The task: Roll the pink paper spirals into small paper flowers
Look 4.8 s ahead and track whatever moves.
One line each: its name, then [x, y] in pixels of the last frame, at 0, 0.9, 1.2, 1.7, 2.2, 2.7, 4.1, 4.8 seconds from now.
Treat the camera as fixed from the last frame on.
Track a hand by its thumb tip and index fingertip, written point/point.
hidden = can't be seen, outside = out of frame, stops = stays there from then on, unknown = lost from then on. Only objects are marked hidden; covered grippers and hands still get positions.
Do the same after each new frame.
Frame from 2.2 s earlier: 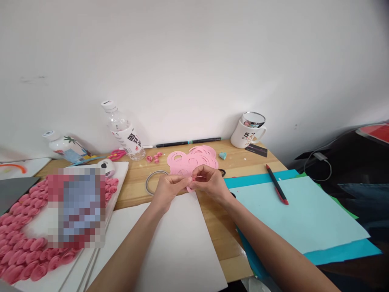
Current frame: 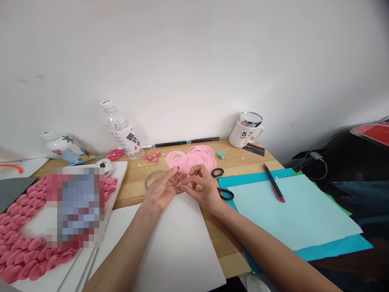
pink paper spiral flower: [180, 172] [187, 174] stops
left hand: [179, 168]/[177, 170] [187, 171]/[187, 176] [188, 171]/[186, 175] [187, 171]/[185, 169] [187, 172]/[186, 170] [188, 173]/[187, 170] [192, 177]/[190, 171] [190, 176]/[190, 174]
right hand: [184, 187]/[180, 185] [181, 186]/[176, 188] [184, 181]/[182, 188] [189, 176]/[187, 182] [189, 174]/[188, 176] [191, 173]/[191, 172] [192, 178]/[196, 175] [190, 180]/[194, 178]

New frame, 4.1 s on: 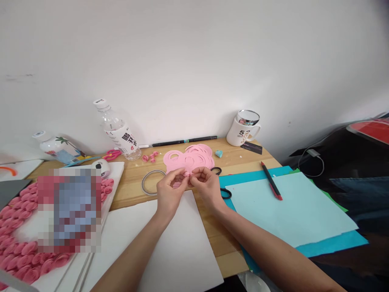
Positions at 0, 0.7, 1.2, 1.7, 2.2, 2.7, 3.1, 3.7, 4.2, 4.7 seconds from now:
pink paper spiral flower: [188, 174] [186, 176] [186, 175] [186, 175] [187, 174] [171, 167] hidden hidden hidden [159, 170]
thin roll of white tape: [153, 182] [153, 182] [153, 182] [153, 182] [153, 182] [153, 182] [155, 182] [155, 180] [158, 169] [165, 166]
black-handled scissors: [215, 182] [215, 182] [215, 182] [215, 182] [215, 182] [215, 182] [215, 182] [212, 183] [209, 181] [194, 178]
left hand: [189, 177]/[187, 170] [187, 176]/[187, 174] [189, 176]/[187, 172] [188, 177]/[187, 167] [187, 178]/[189, 172] [171, 172]/[176, 166] [157, 175]/[159, 179] [156, 182]/[163, 185] [155, 172]/[160, 171] [162, 168]/[161, 167]
right hand: [189, 178]/[193, 175] [187, 180]/[191, 178] [187, 179]/[192, 176] [188, 179]/[193, 175] [188, 179]/[192, 176] [185, 179]/[186, 179] [179, 192]/[171, 184] [221, 188]/[208, 179] [221, 184]/[208, 181] [191, 182]/[183, 172]

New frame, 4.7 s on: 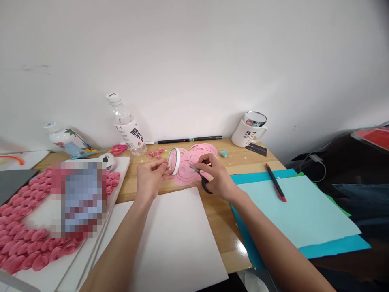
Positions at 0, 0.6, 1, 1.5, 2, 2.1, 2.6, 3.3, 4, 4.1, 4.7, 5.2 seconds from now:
pink paper spiral flower: [167, 165] [171, 166] [172, 166] hidden hidden hidden hidden hidden hidden hidden [177, 162] [180, 163]
thin roll of white tape: [173, 161] [179, 165] [179, 165] [175, 163] [175, 167] [175, 170] [173, 174] [176, 171] [162, 166] [159, 165] [154, 177] [154, 177]
black-handled scissors: [201, 174] [198, 172] [198, 174] [195, 178] [194, 174] [193, 174] [194, 179] [198, 172] [211, 165] [205, 168] [200, 179] [200, 180]
left hand: [169, 163]/[168, 162] [174, 166]/[175, 165] [175, 167]/[175, 165] [167, 166]/[172, 167] [165, 166]/[171, 168] [166, 164]/[172, 162] [168, 163]/[175, 155] [172, 164]/[181, 156] [160, 159]/[166, 152] [159, 159]/[163, 154] [179, 162]/[180, 158] [181, 165]/[182, 160]
right hand: [197, 178]/[190, 168] [196, 174]/[191, 167] [198, 174]/[194, 170] [201, 178]/[195, 178] [199, 173]/[194, 173] [196, 175]/[193, 174] [192, 185]/[191, 183] [202, 174]/[198, 173] [213, 167]/[209, 164] [209, 170]/[203, 167] [207, 178]/[193, 178] [207, 181]/[193, 181]

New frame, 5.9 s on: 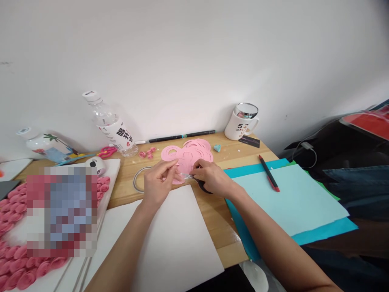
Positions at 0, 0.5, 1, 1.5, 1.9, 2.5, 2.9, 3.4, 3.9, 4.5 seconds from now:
pink paper spiral flower: [176, 163] [173, 163] [176, 163] [174, 163] [163, 159] [176, 164] [177, 164] [183, 166] stops
black-handled scissors: [195, 176] [196, 175] [195, 176] [195, 175] [208, 179] [215, 182] stops
left hand: [178, 169]/[181, 163] [173, 164]/[174, 159] [176, 167]/[178, 161] [178, 166]/[176, 160] [166, 158]/[165, 156] [178, 165]/[177, 162] [178, 164]/[177, 163] [183, 165]/[183, 163] stops
right hand: [199, 176]/[190, 177] [199, 175]/[191, 175] [198, 176]/[190, 176] [198, 174]/[191, 176] [216, 181]/[200, 176] [191, 172]/[192, 174] [193, 171]/[190, 174] [185, 174]/[187, 177] stops

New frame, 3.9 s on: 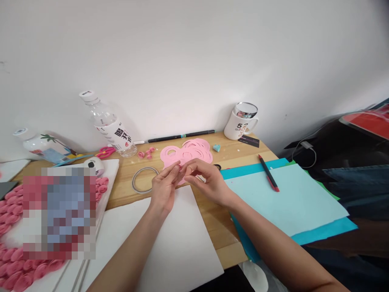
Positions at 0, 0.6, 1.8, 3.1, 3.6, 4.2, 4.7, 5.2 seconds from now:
right hand: [187, 176]/[188, 179] [187, 175]/[187, 178] [186, 173]/[193, 172] [186, 174]/[187, 176] stops

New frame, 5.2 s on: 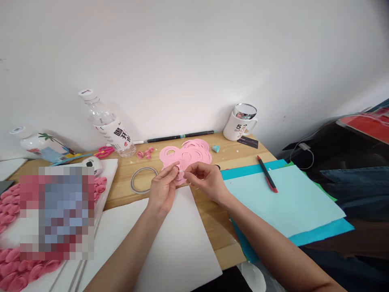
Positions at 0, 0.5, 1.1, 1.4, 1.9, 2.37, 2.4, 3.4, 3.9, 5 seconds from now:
left hand: [180, 167]/[179, 163] [185, 170]/[183, 165] [186, 170]/[184, 167] [186, 170]/[185, 167] [186, 171]/[185, 167] [187, 171]/[185, 167] [186, 171]/[185, 167] [186, 171]/[185, 165] [182, 169]/[180, 164] [173, 164]/[172, 162]

